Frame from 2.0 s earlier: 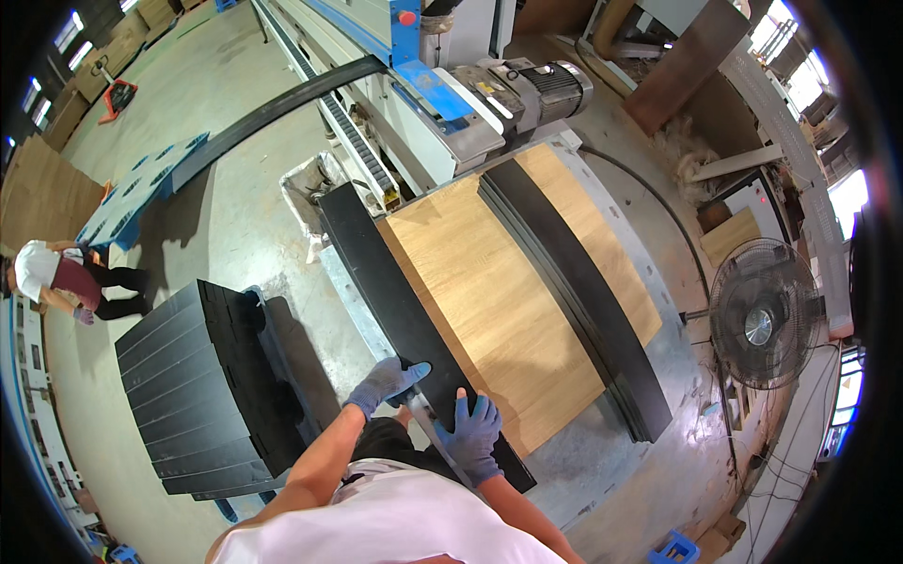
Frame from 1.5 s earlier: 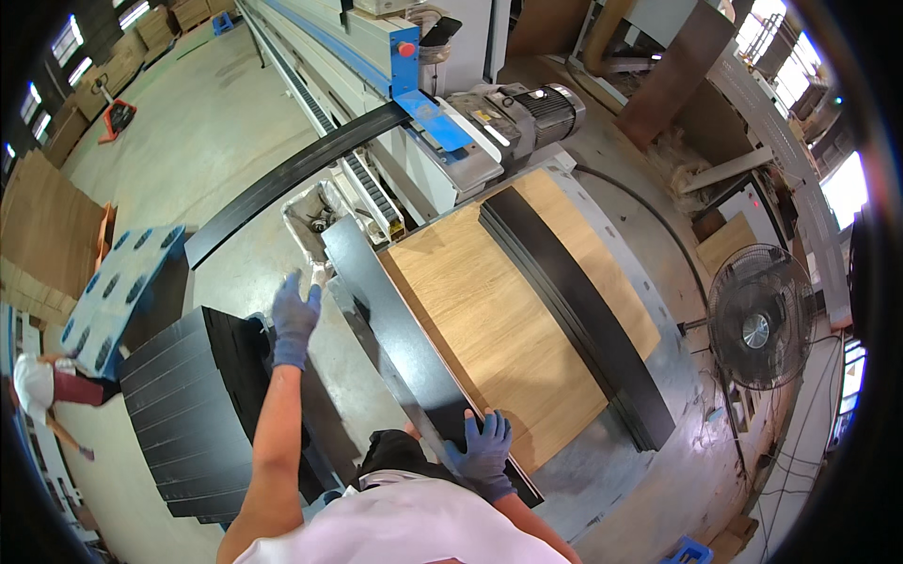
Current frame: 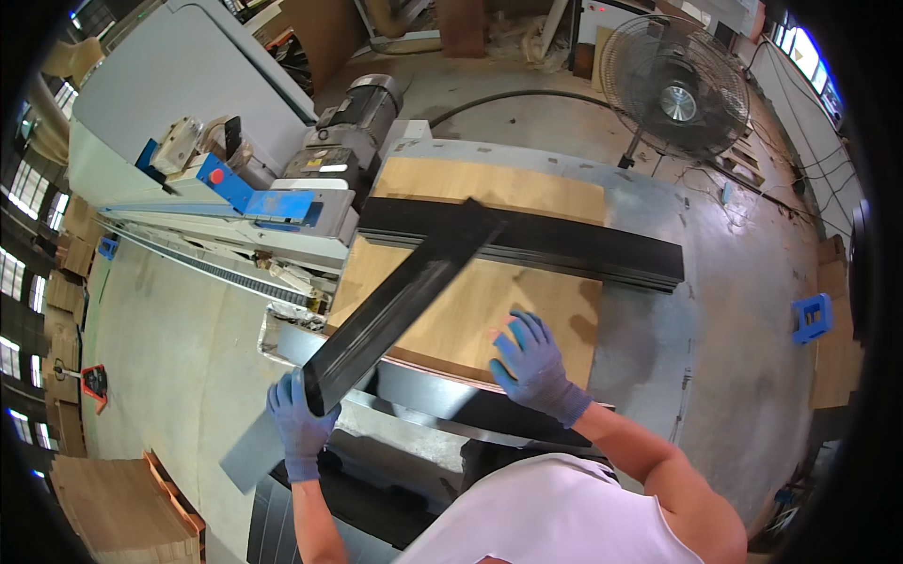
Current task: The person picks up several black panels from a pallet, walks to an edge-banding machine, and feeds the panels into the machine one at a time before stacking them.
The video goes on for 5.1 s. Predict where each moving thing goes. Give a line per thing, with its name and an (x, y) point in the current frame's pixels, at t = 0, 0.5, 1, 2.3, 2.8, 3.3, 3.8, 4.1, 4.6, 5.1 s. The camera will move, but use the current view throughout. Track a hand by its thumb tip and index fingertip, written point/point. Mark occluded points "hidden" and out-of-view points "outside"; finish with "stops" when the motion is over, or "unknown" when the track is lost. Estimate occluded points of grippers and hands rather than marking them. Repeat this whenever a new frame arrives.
stack of long black panels: (437, 398) (437, 398) (437, 398) (406, 382) (402, 377) (394, 391) (345, 401) (304, 421) (222, 395) (164, 392)
long black panel: (370, 331) (589, 219) (572, 195) (353, 377) (360, 389) (333, 420) (279, 438) (202, 438) (140, 408) (102, 397)
left hand: (338, 397)/(301, 357) (472, 274)/(475, 235) (485, 270)/(486, 234) (372, 400)/(345, 387) (427, 412)/(428, 419) (384, 407)/(402, 401) (353, 417)/(365, 404) (291, 433)/(304, 421) (227, 417)/(231, 403) (170, 419)/(177, 406)
right hand: (492, 364)/(488, 332) (601, 296)/(603, 247) (607, 306)/(611, 272) (483, 431)/(483, 390) (476, 424)/(480, 384) (475, 436)/(481, 407) (434, 447)/(436, 412) (358, 455)/(352, 421) (275, 418)/(262, 387) (202, 387)/(198, 367)

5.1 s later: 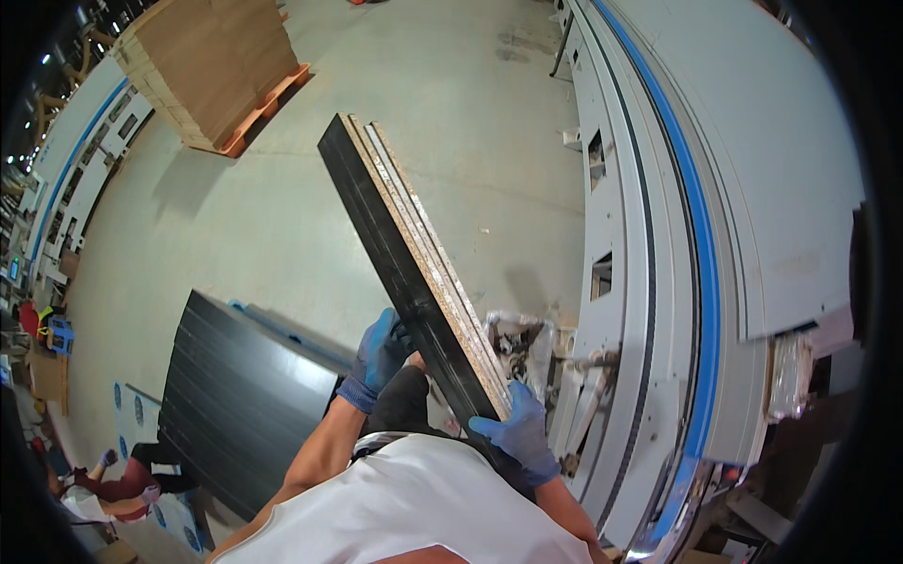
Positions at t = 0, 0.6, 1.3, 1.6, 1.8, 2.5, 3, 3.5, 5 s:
stack of long black panels: (440, 289) (439, 155) (454, 86) (453, 55) (456, 37) (464, 10) outside outside outside
long black panel: (419, 300) (434, 169) (447, 108) (448, 72) (451, 52) (460, 22) outside outside outside
left hand: (390, 308)/(418, 308) (428, 163)/(449, 166) (399, 105)/(408, 108) (411, 67)/(420, 71) (423, 42)/(430, 47) (431, 19)/(438, 22) outside outside outside
right hand: (477, 418)/(506, 391) (496, 233)/(502, 221) (534, 119)/(530, 127) (522, 88)/(524, 96) (516, 74)/(517, 79) (508, 26)/(509, 31) (517, 9)/(517, 14) outside outside

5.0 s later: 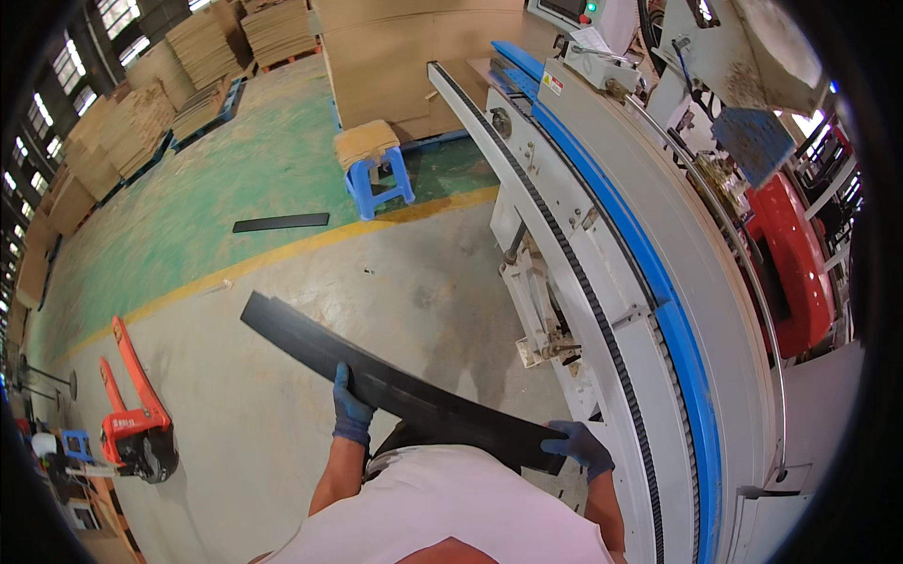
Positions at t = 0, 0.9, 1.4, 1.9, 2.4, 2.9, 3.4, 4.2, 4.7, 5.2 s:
stack of long black panels: (399, 392) (369, 177) (361, 146) (362, 149) (362, 147) (379, 117) stops
long black panel: (398, 396) (367, 182) (361, 151) (361, 155) (363, 151) (365, 122) (383, 93) (481, 71) (489, 74) (492, 74)
left hand: (342, 364)/(361, 358) (336, 169)/(351, 173) (339, 145)/(350, 150) (344, 153)/(345, 163) (348, 155)/(356, 139) (341, 131)/(351, 113) (367, 91)/(378, 75) (455, 70)/(479, 59) (469, 72)/(488, 65) (477, 72)/(488, 66)
right hand: (544, 445)/(542, 428) (455, 211)/(465, 216) (420, 158)/(428, 165) (423, 162)/(432, 166) (426, 166)/(432, 167) (418, 137)/(429, 136) (464, 124)/(489, 119) (482, 99)/(494, 98) (483, 80)/(498, 82) (494, 85)/(507, 88)

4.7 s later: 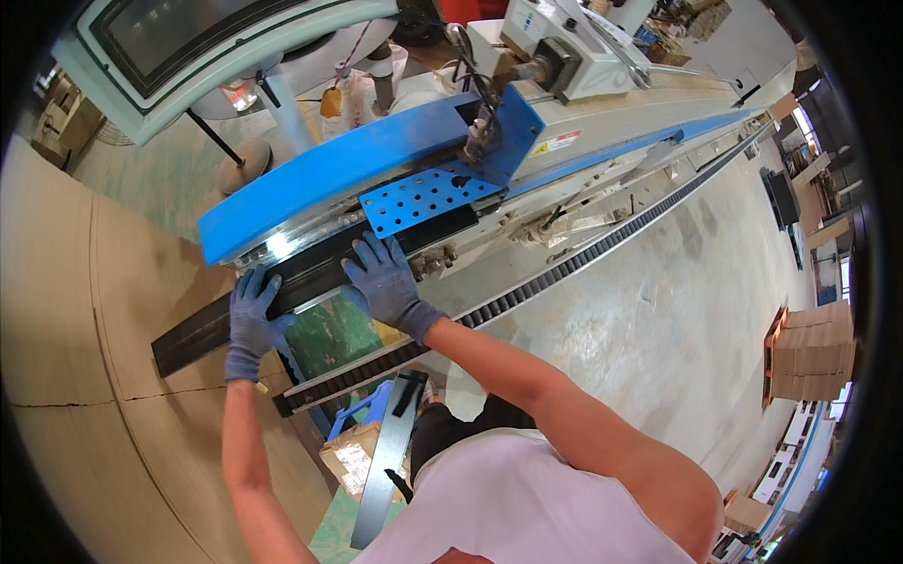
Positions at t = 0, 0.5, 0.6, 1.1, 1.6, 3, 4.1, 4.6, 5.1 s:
long black panel: (313, 275) (298, 269) (298, 268) (317, 257) (349, 240) hidden hidden hidden hidden
long black panel: hidden hidden hidden hidden hidden (356, 459) (392, 499) (358, 551) (419, 419)
left hand: (287, 318)/(278, 276) (284, 299)/(268, 277) (284, 300)/(268, 275) (328, 281)/(309, 258) (411, 246)/(400, 230) (319, 466)/(308, 461) (390, 507)/(392, 510) (363, 542)/(336, 561) (398, 496)/(347, 475)
right hand: (346, 290)/(348, 258) (341, 267)/(343, 240) (345, 267)/(346, 241) (396, 252)/(395, 238) (409, 247)/(406, 260) (432, 384)/(440, 363) (439, 365)/(434, 356) (461, 404)/(444, 385) (426, 430)/(402, 411)

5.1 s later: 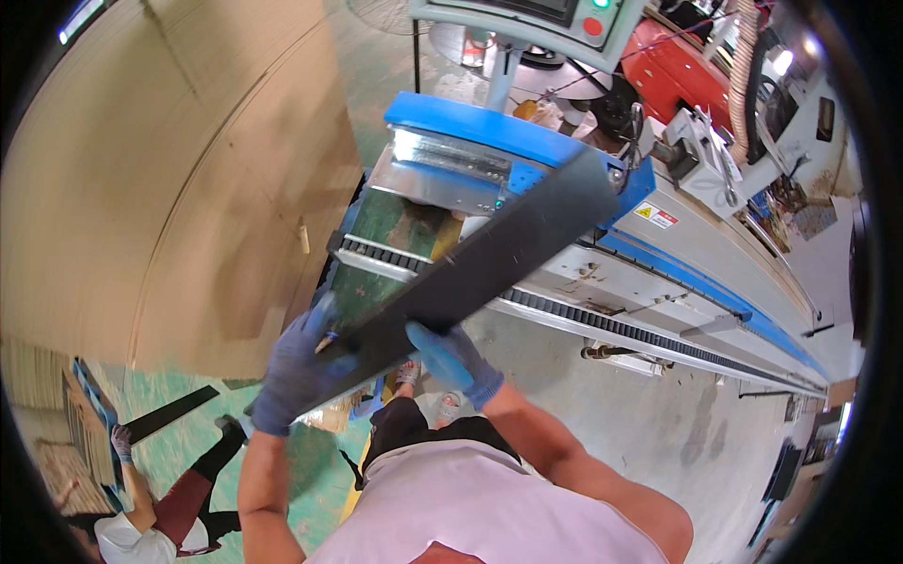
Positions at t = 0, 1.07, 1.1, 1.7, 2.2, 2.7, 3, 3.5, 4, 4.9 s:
long black panel: (437, 296) (392, 221) (395, 219) (408, 171) (410, 160) (417, 162) (414, 156) (398, 148) (389, 159) (427, 167)
left hand: (337, 375)/(321, 319) (281, 226)/(293, 210) (281, 222)/(294, 205) (314, 174)/(323, 151) (330, 180)/(337, 152) (387, 192)/(395, 169) (390, 193)/(395, 171) (397, 193)/(397, 170) (279, 159)/(254, 156) (307, 152)/(278, 149)
right hand: (419, 333)/(412, 311) (467, 252)/(458, 243) (465, 249)/(455, 239) (442, 211)/(452, 210) (431, 198)/(441, 182) (434, 205)/(436, 190) (437, 208)/(440, 190) (443, 207)/(447, 191) (442, 204)/(446, 189) (483, 218)/(481, 199)

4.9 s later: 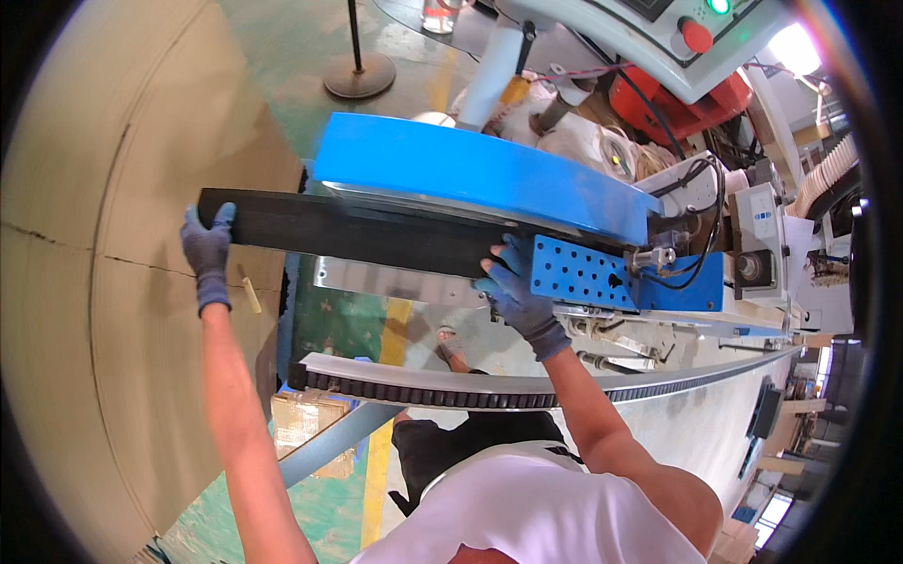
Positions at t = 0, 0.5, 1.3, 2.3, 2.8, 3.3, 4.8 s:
long black panel: (409, 237) (485, 253) (491, 241) hidden hidden hidden hidden
long black panel: hidden hidden hidden (347, 435) (347, 464) (365, 494) (383, 317)
left hand: (229, 203)/(192, 203) (340, 239)/(299, 202) (375, 313)/(376, 288) (345, 448)/(323, 427) (339, 473)/(328, 456) (340, 503)/(314, 499) (380, 350)/(404, 295)
right hand: (487, 283)/(486, 264) (503, 333)/(503, 312) (492, 269)/(486, 269) (432, 405)/(439, 387) (452, 398)/(448, 386) (505, 444)/(495, 433) (546, 366)/(553, 352)

